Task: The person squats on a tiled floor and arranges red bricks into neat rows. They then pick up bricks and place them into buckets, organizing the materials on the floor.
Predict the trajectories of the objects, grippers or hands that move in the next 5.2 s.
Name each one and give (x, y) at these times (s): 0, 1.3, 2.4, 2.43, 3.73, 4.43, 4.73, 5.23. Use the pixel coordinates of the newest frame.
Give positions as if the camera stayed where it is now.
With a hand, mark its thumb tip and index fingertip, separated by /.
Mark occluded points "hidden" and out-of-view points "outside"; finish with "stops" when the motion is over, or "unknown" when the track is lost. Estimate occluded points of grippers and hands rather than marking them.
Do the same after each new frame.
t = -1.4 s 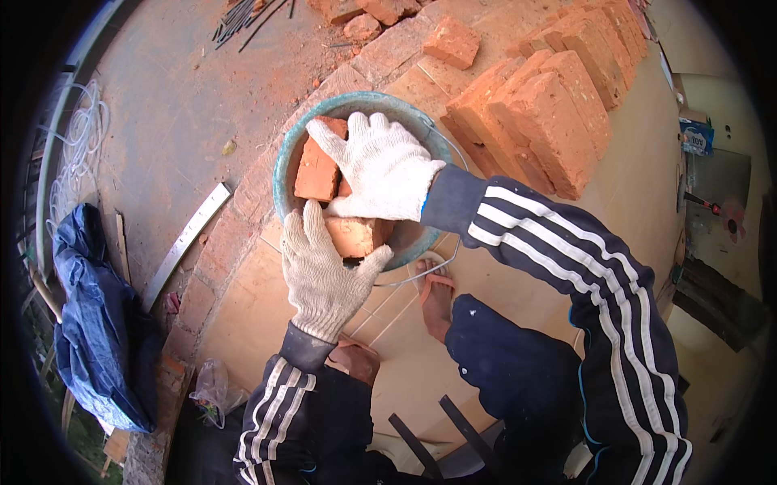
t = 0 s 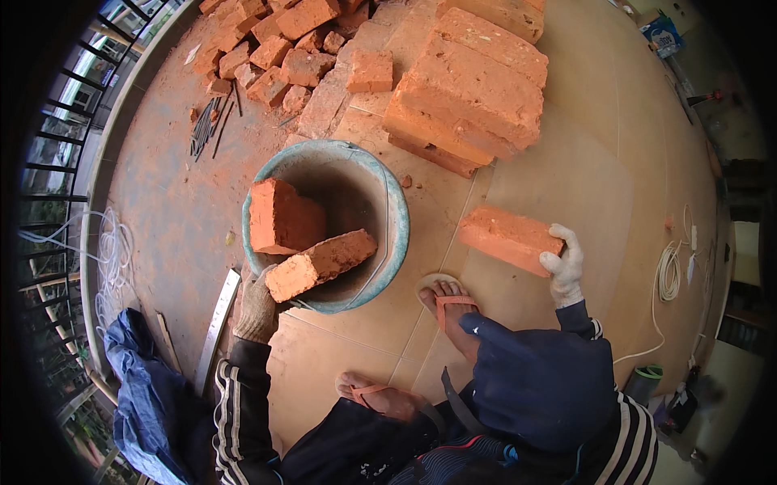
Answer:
teal plastic bucket: (325, 226) (294, 306) (301, 295) (303, 293) (304, 287) stops
red brick: (510, 240) (502, 251) (502, 251) (502, 251) (372, 170) (404, 192) (419, 201) (410, 206)
pale orange brick: (321, 264) (321, 264) (321, 264) (321, 264) (321, 264) (321, 264) (321, 264) (318, 303)
left hand: (283, 285)/(280, 266) (276, 361)/(282, 361) (279, 353)/(288, 350) (281, 351)/(288, 347) (285, 342)/(288, 332) (288, 341)/(287, 333) (287, 339)/(290, 332) (288, 331)/(290, 323)
right hand: (537, 257)/(548, 231) (383, 202)/(421, 178) (306, 205)/(305, 179) (316, 206)/(313, 183) (393, 193)/(380, 153) (364, 179)/(354, 161) (374, 181)/(366, 160) (302, 346)/(303, 302)

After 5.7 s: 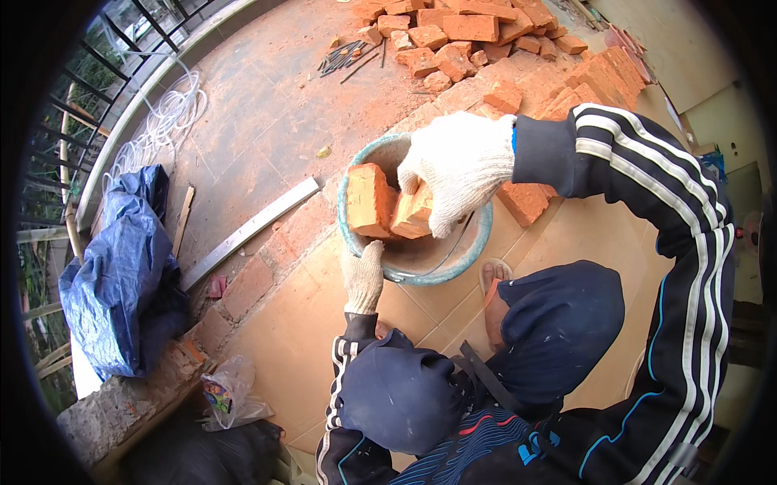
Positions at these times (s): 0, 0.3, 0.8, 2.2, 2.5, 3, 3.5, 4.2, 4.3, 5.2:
teal plastic bucket: (415, 212) (437, 215) (415, 218) (403, 227) (400, 230) (390, 215) (401, 212) (403, 215) (402, 215) (399, 226)
pale orange brick: (415, 211) (431, 162) (566, 152) (491, 211) (504, 202) stops
thick red brick: (370, 200) (370, 200) (370, 200) (370, 200) (370, 200) (345, 200) (389, 196) (524, 203) (517, 203) (499, 171)
left hand: (379, 246)/(367, 231) (374, 251)/(362, 237) (363, 255)/(351, 224) (348, 263)/(338, 243) (358, 254)/(347, 240) (334, 244)/(326, 231) (357, 224)/(342, 211) (362, 221)/(346, 208) (361, 224)/(345, 210) (328, 262)/(321, 248)
right hand: (451, 228)/(434, 189) (435, 173)/(421, 125) (614, 169)/(591, 151) (498, 246)/(504, 227) (424, 203)/(418, 153) (341, 241)/(339, 185) (371, 222)/(394, 151) (533, 168)/(557, 170) (524, 167)/(552, 168) (463, 180)/(501, 155)

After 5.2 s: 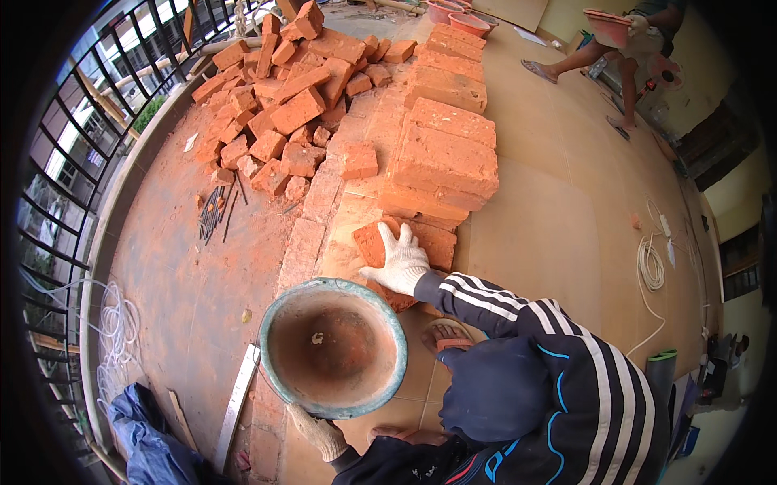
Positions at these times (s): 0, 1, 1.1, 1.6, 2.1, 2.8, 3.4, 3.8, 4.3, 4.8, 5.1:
teal plastic bucket: (333, 348) (336, 342) (321, 352) (329, 349) (275, 296) (209, 220) stops
long red brick: (303, 82) (303, 82) (303, 82) (303, 82) (303, 82) (303, 82) (306, 85) (297, 88) (303, 73) (438, 103) (424, 118)
left hand: (299, 408)/(288, 397) (286, 407)/(300, 401) (287, 411)/(297, 402) (309, 409)/(311, 404) (256, 383)/(260, 383) (291, 253)/(297, 267) (313, 121)/(320, 101) (301, 134)/(299, 112) (302, 120)/(290, 69) (366, 132)/(357, 124) (336, 150)/(318, 132)
right hand: (357, 279)/(377, 230) (376, 305)/(393, 256) (380, 311)/(387, 261) (393, 311)/(358, 279) (391, 306)/(368, 270) (449, 290)/(442, 277) (497, 316)/(500, 310) (525, 323)/(530, 316) (325, 176)/(357, 94) (420, 111)/(471, 101) (418, 126)/(467, 114)

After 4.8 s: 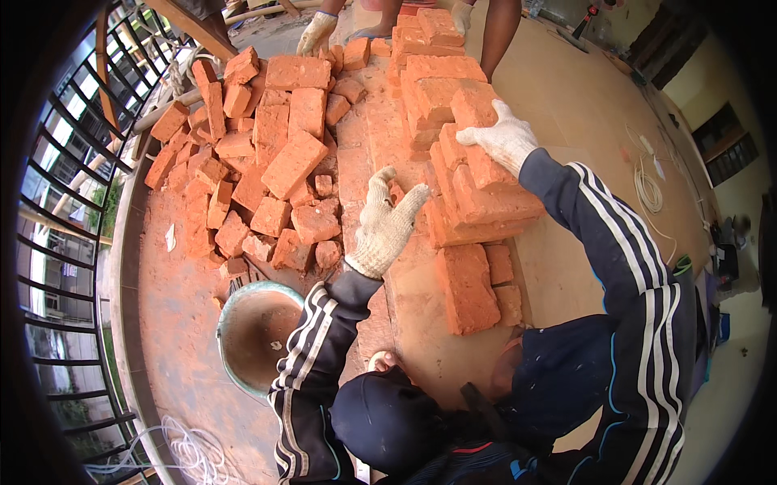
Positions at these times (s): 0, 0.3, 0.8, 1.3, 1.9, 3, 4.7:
long red brick: (486, 136) (467, 151) stops
wide red brick: (294, 164) (294, 164) (286, 163) (315, 162) (569, 141) (521, 148) (521, 148)
left hand: (416, 190)/(385, 173) (355, 199)/(320, 182) (292, 197)/(264, 161) (324, 194)/(285, 165) (558, 206)/(528, 140) (299, 214)/(268, 213) (284, 159)/(282, 159)
right hand: (456, 141)/(490, 108) (451, 154)/(487, 121) (604, 278)/(609, 247) (573, 264)/(583, 216) (570, 199)/(559, 149) (571, 196)/(568, 176) (563, 321)/(563, 306)

